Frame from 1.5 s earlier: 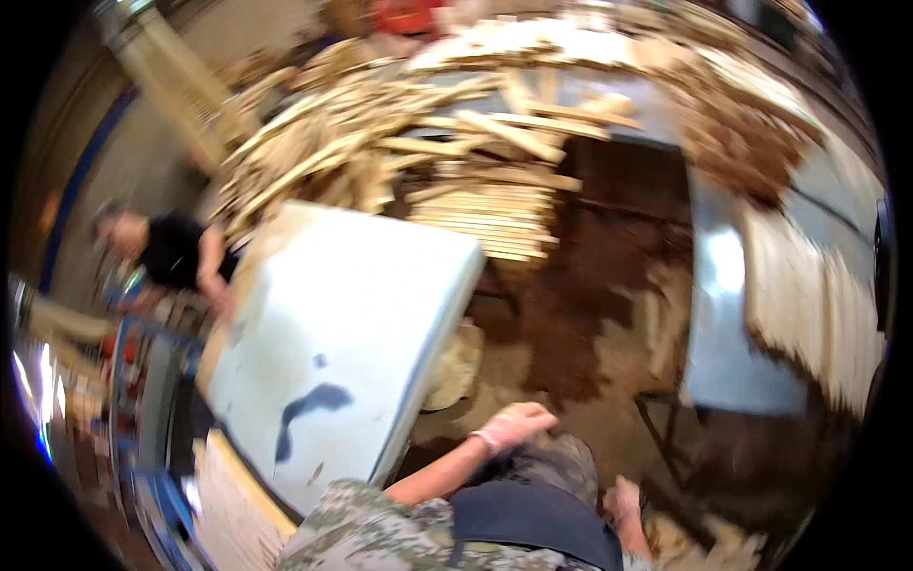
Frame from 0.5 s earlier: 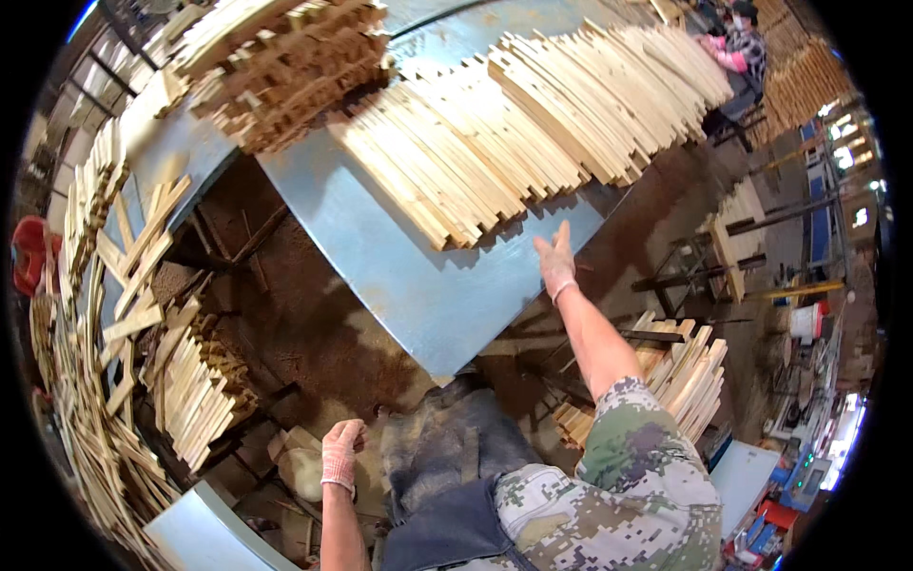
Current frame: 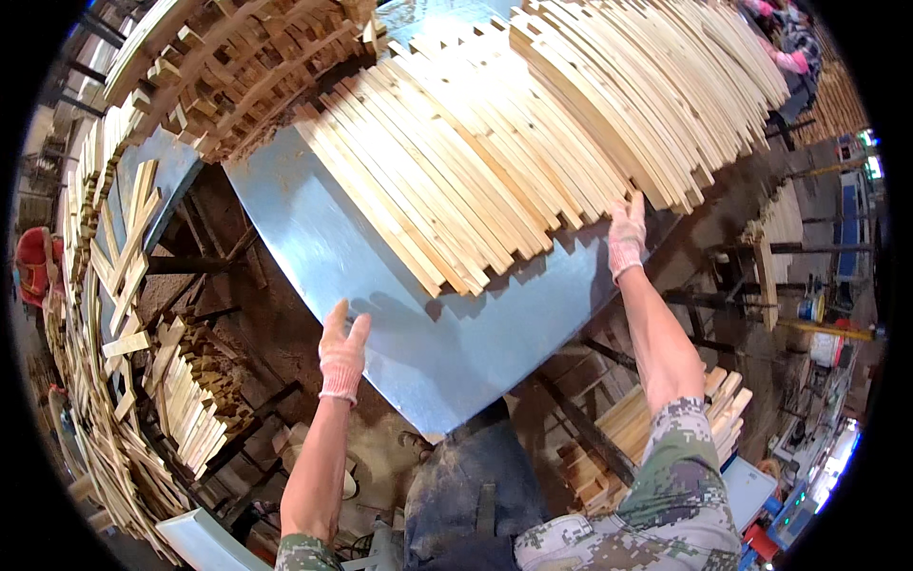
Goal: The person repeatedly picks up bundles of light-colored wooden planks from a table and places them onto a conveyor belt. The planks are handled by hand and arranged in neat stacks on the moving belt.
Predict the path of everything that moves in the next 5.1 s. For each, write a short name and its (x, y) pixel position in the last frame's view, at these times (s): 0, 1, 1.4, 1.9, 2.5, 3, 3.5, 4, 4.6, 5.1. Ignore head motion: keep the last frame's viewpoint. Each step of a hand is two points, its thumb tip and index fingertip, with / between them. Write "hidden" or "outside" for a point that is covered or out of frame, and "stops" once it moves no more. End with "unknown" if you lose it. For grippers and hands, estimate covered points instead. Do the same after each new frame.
bundle of light wooden planks: (459, 164) (414, 252) (406, 306) (348, 393) outside outside outside outside outside outside
left hand: (362, 318)/(342, 305) (380, 316)/(337, 303) (383, 363)/(374, 350) (368, 475)/(351, 456) outside outside outside outside outside outside
right hand: (612, 198)/(630, 188) (544, 240)/(532, 224) (528, 276)/(525, 260) (484, 344)/(474, 316) outside/(249, 569) outside outside outside outside outside

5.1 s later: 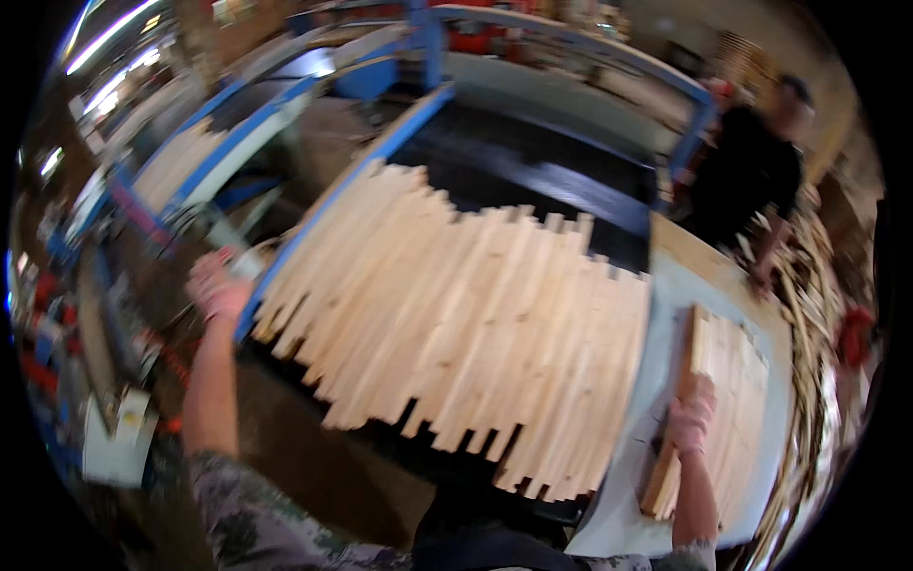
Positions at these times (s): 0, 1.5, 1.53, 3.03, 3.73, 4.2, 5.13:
bundle of light wooden planks: (713, 414) (713, 414) (713, 414) (703, 420) (692, 419) stops
left hand: (246, 277)/(221, 256) (630, 417)/(615, 381) (632, 416)/(616, 381) (636, 411)/(631, 384) (654, 414)/(638, 385) (646, 413)/(634, 386) (641, 407)/(637, 389)
right hand: (679, 403)/(702, 376) (748, 448)/(751, 441) (747, 448)/(748, 443) (733, 436)/(728, 435) stops

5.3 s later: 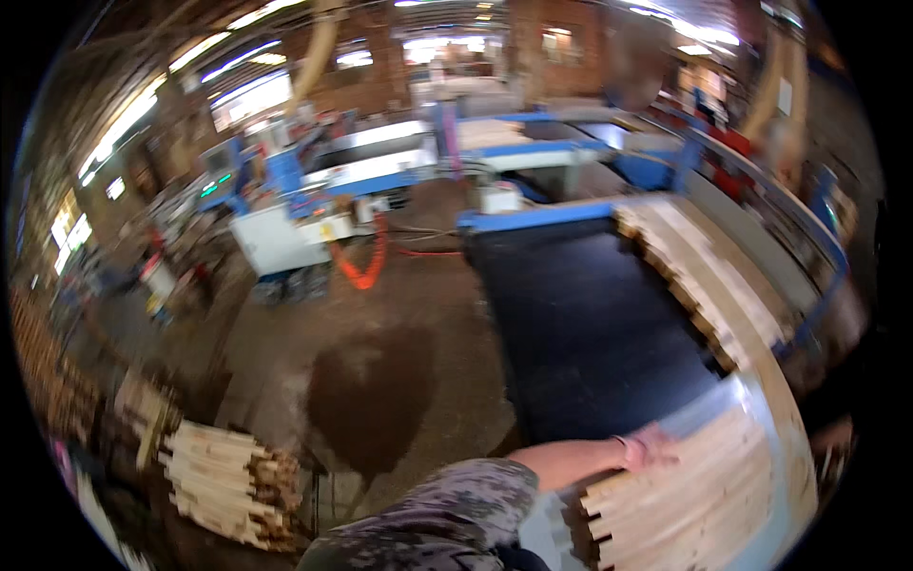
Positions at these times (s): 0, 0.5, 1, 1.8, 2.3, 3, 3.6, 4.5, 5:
left hand: (675, 459)/(676, 442) (671, 448)/(674, 428) (661, 444)/(675, 434) (654, 442)/(671, 432) (666, 442)/(674, 438) (652, 439)/(667, 431) stops
right hand: outside/(700, 566) outside stops

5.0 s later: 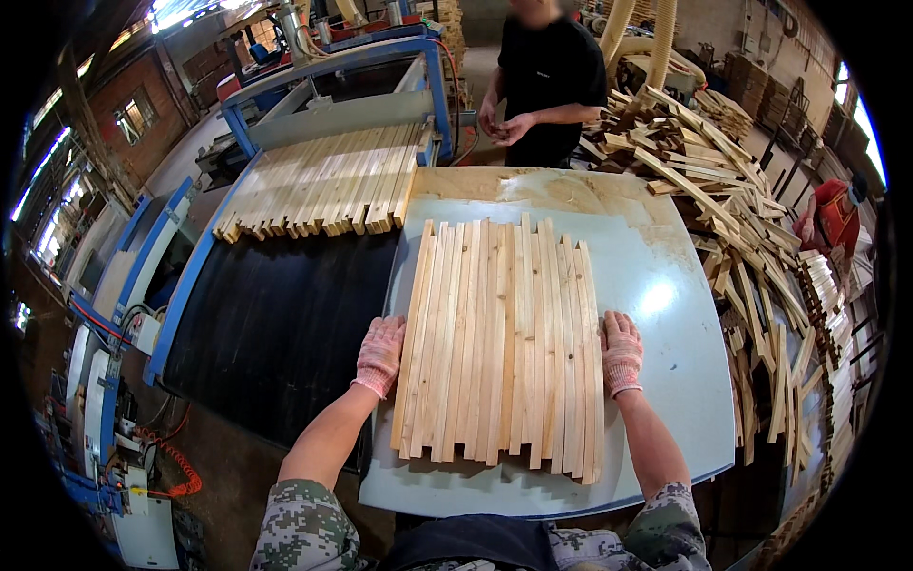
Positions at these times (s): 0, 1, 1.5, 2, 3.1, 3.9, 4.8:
bundle of light wooden planks: (502, 343) (502, 343) (502, 343) (502, 343) (389, 320) (259, 312) (263, 303)
left hand: (401, 341)/(407, 320) (407, 340)/(409, 322) (407, 342)/(410, 322) (406, 338)/(389, 316) (348, 330)/(319, 299) (247, 322)/(228, 307) (279, 277)/(271, 256)
right hand: (601, 331)/(611, 313) (602, 332)/(612, 312) (603, 332)/(612, 314) (613, 320)/(615, 317) (477, 321)/(489, 326) (298, 329)/(322, 322) (494, 458)/(489, 435)

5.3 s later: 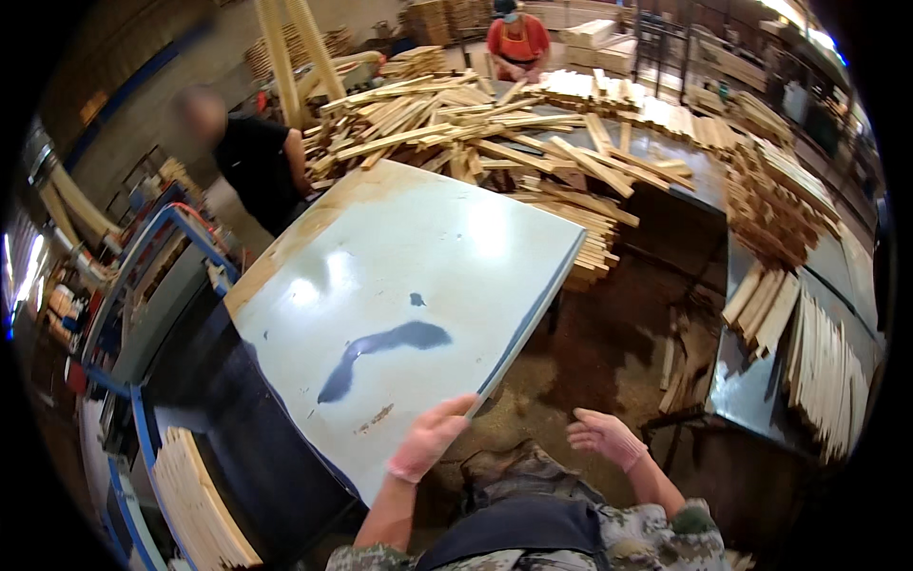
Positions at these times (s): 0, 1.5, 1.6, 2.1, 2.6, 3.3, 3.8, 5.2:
bundle of light and tan wooden planks: (760, 304) (760, 304) (760, 304) (766, 323) (772, 342) (785, 343) (786, 336) (767, 342)
left hand: (464, 420)/(473, 401) (681, 296)/(676, 299) (702, 310)/(695, 311) (729, 318)/(719, 310) (743, 370)/(732, 367) (756, 347)/(744, 343) (747, 338)/(738, 328) (740, 348)/(727, 330)
right hand: (587, 418)/(576, 415) (738, 354)/(740, 363) (751, 376)/(755, 385) (787, 438)/(778, 451) (788, 440)/(780, 443) (783, 430)/(775, 434) (765, 412)/(758, 420) (764, 386)/(759, 395)

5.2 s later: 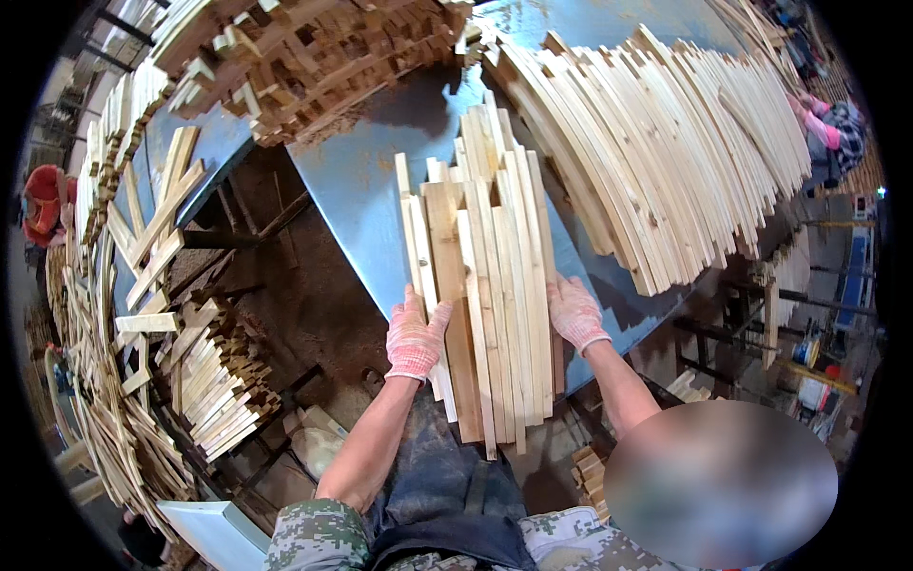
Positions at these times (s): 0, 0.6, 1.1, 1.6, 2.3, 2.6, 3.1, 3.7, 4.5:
bundle of light and tan wooden planks: (479, 283) (485, 286) (452, 344) (298, 545) outside outside outside outside outside
left hand: (446, 309)/(406, 287) (457, 302)/(422, 282) (424, 382)/(392, 354) (309, 570)/(284, 544) outside outside outside outside outside
right hand: (548, 283)/(554, 277) (562, 260)/(550, 258) (543, 279)/(531, 286) (270, 463)/(291, 440) outside outside outside outside outside

